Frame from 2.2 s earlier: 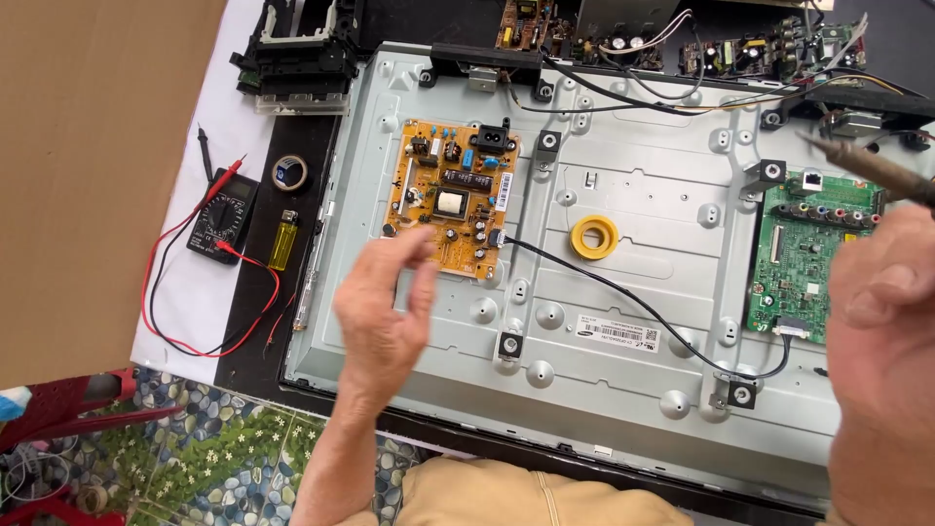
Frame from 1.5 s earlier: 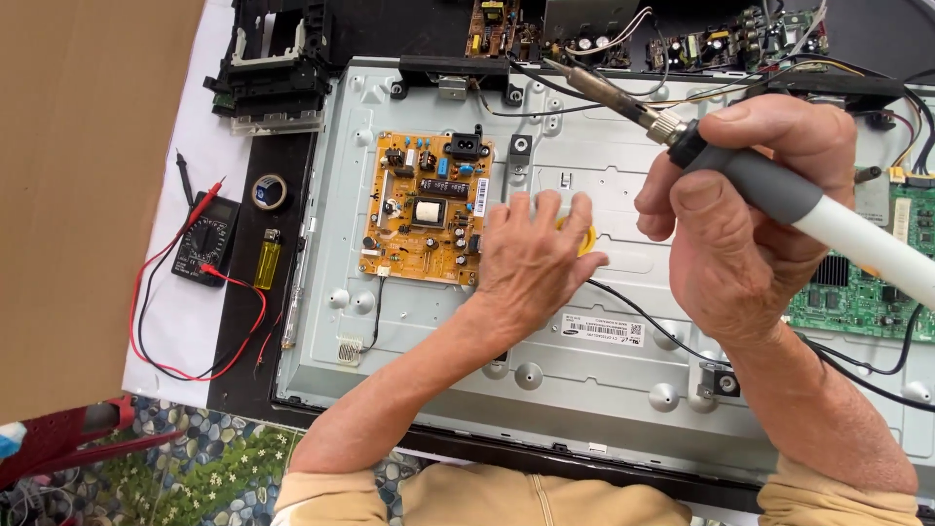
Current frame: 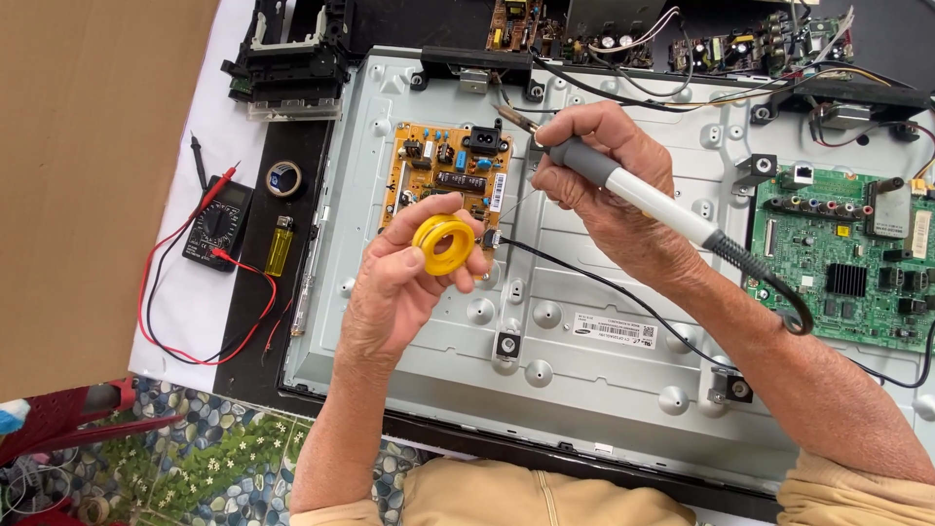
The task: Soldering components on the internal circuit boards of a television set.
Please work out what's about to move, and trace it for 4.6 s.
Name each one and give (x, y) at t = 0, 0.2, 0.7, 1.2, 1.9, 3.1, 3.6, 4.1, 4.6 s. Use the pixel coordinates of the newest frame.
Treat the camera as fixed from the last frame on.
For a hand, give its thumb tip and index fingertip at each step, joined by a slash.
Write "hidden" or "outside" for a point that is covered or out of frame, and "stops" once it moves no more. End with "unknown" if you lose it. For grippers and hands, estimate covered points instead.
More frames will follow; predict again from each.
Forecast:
yellow solder wire spool: (443, 244) (420, 240) (411, 239) (405, 234) (414, 252) (402, 186) (394, 190) (399, 186) (397, 195)
grey and white soldering iron: (621, 183) (609, 189) (595, 182) (600, 200) (598, 202) (584, 192) (572, 199) (606, 173) (570, 168)
left hand: (426, 253)/(461, 203) (407, 255)/(430, 198) (416, 251)/(436, 208) (425, 236)/(434, 208) (426, 262)/(422, 242) (386, 202)/(400, 193) (368, 199)/(391, 191) (389, 195)/(394, 186) (393, 198)/(395, 190)
right hand: (534, 173)/(546, 141) (525, 165)/(534, 140) (514, 186)/(526, 158) (520, 185)/(531, 162) (529, 164)/(534, 154) (534, 145)/(533, 138) (525, 152)/(523, 143) (528, 177)/(528, 153) (507, 169)/(510, 145)

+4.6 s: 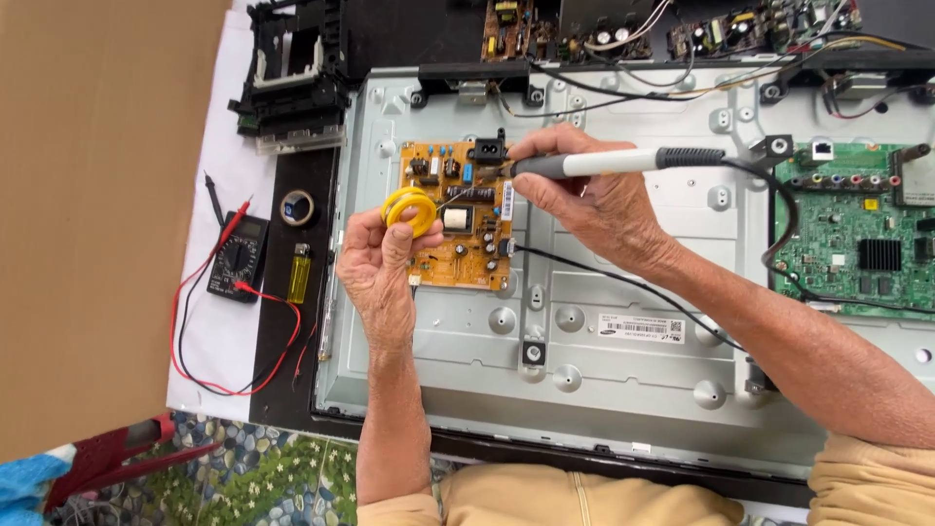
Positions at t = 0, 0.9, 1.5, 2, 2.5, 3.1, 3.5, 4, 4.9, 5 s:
yellow solder wire spool: (409, 210) (424, 205) (465, 186) (456, 190) (444, 193) (431, 199) (437, 198) stops
grey and white soldering iron: (581, 165) (611, 153) (660, 151) hidden hidden (749, 311) (624, 305) (599, 279) (585, 269) (584, 268)
left hand: (405, 212)/(406, 204) (415, 218)/(416, 208) (444, 199)/(439, 192) (451, 193)/(445, 189) (447, 197)/(443, 193) (430, 201)/(427, 196) (436, 201)/(431, 197) stops
right hand: (517, 172)/(518, 148) (544, 166)/(550, 140) (576, 151)/(580, 124) unknown

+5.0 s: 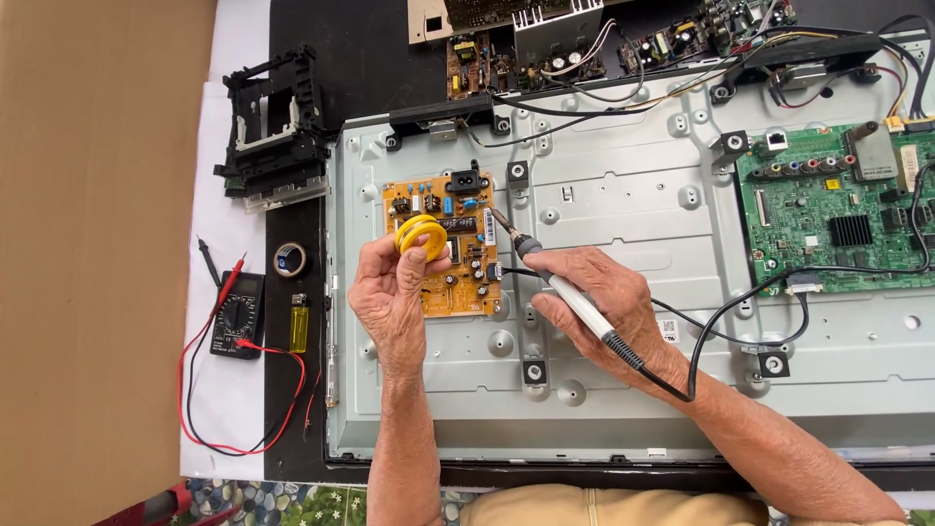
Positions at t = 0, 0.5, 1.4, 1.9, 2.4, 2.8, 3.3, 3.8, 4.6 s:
grey and white soldering iron: (561, 285) (560, 281) (556, 285) (552, 286) (552, 288) (549, 292) (541, 294) stops
right hand: (535, 293)/(527, 260) (547, 294)/(530, 260) (538, 296)/(530, 257) (531, 300)/(523, 258) (533, 299)/(524, 256) (530, 302)/(523, 260) (525, 309)/(515, 265) (521, 307)/(512, 265) (527, 301)/(515, 261)

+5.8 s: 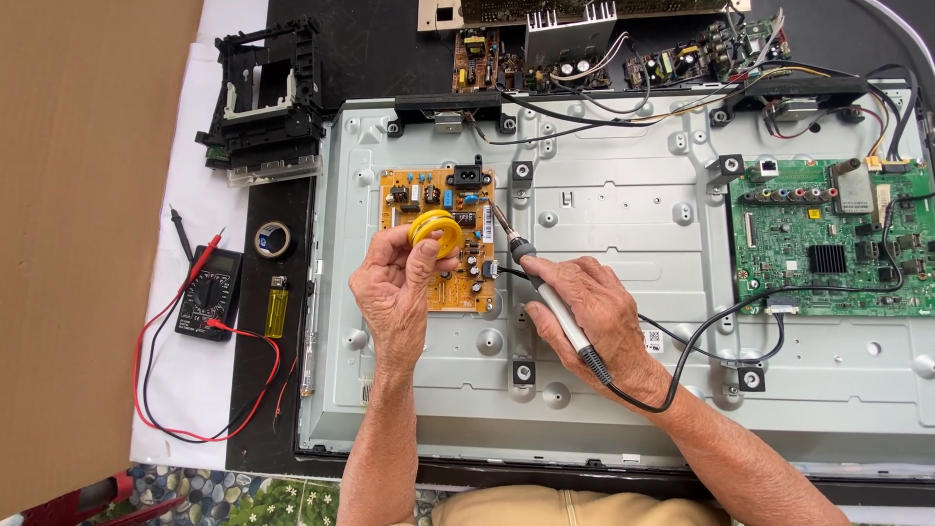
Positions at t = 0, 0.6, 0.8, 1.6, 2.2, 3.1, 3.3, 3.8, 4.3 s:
yellow solder wire spool: (435, 234) (428, 233) (425, 234) (423, 233) (430, 234) (436, 247) (433, 246) (440, 253) (442, 255)
left hand: (431, 236)/(429, 229) (425, 233)/(424, 231) (424, 235)/(421, 232) (422, 236)/(419, 232) (425, 240)/(426, 232) (432, 254)/(425, 242) (432, 254)/(425, 242) (440, 260)/(432, 249) (440, 260)/(434, 256)

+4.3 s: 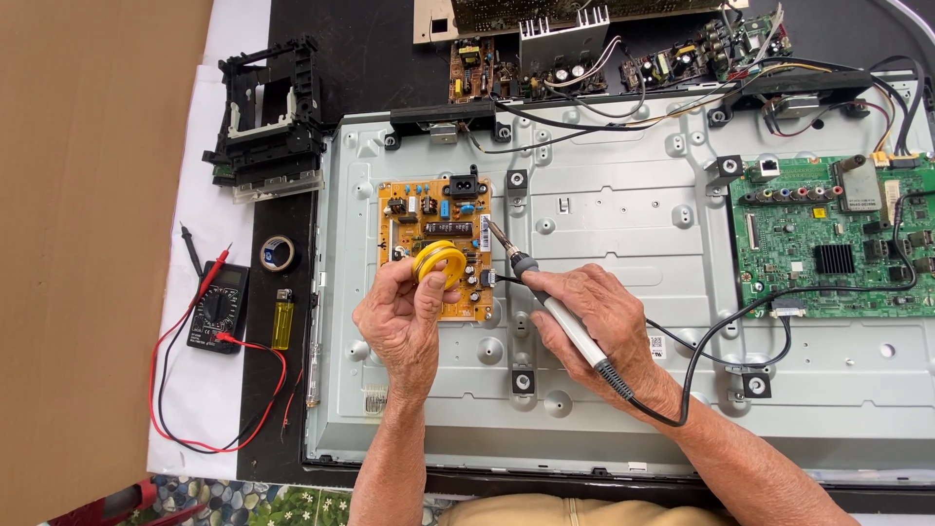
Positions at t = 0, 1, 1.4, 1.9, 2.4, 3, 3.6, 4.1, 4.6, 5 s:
yellow solder wire spool: (440, 264) (445, 266) (444, 266) (435, 264) (418, 270) (417, 260) (428, 256) stops
grey and white soldering iron: (552, 304) (550, 312) (534, 323) (531, 329) (538, 323) (572, 305) (555, 292) (549, 292) (548, 284) (549, 284)
left hand: (438, 270)/(433, 265) (446, 274)/(434, 269) (446, 274)/(434, 269) (435, 273)/(428, 265) (420, 279)/(410, 263) (420, 270)/(407, 259) (432, 268)/(420, 259) (432, 267)/(423, 258) (428, 263)/(421, 253) (425, 261)/(418, 247)
right hand: (536, 308)/(525, 277) (527, 318)/(520, 289) (523, 328)/(509, 305) (522, 341)/(505, 315) (526, 325)/(512, 299) (550, 291)/(540, 283) (534, 288)/(524, 272) (529, 289)/(521, 270) (532, 287)/(522, 262) (531, 288)/(523, 261)

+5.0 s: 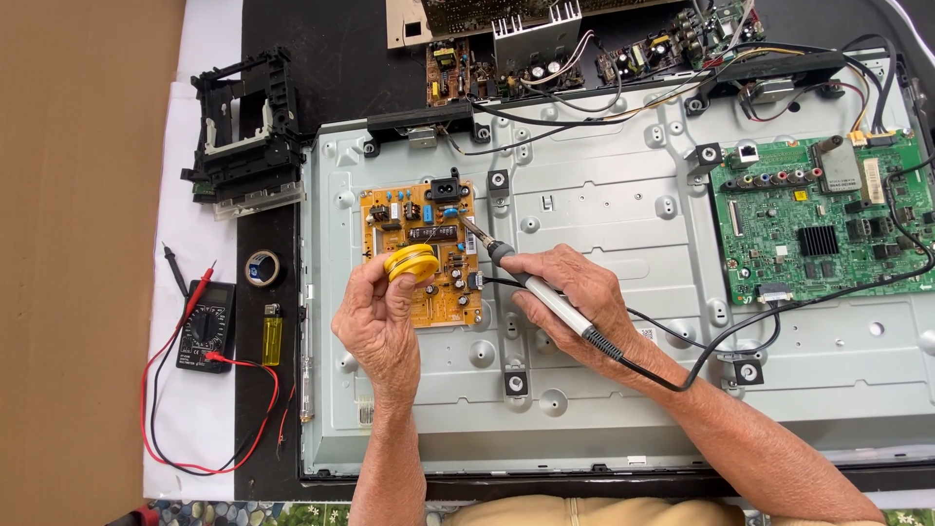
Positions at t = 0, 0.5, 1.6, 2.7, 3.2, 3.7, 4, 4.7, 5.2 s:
yellow solder wire spool: (411, 264) (409, 266) (413, 268) (430, 271) (410, 263) (435, 270) (426, 269) (423, 267) (418, 264)
left hand: (407, 270)/(400, 255) (402, 270)/(397, 254) (405, 275)/(400, 260) (424, 276)/(417, 267) (414, 274)/(397, 265) (439, 281)/(419, 268) (431, 278)/(412, 269) (428, 280)/(409, 272) (430, 272)/(415, 257)

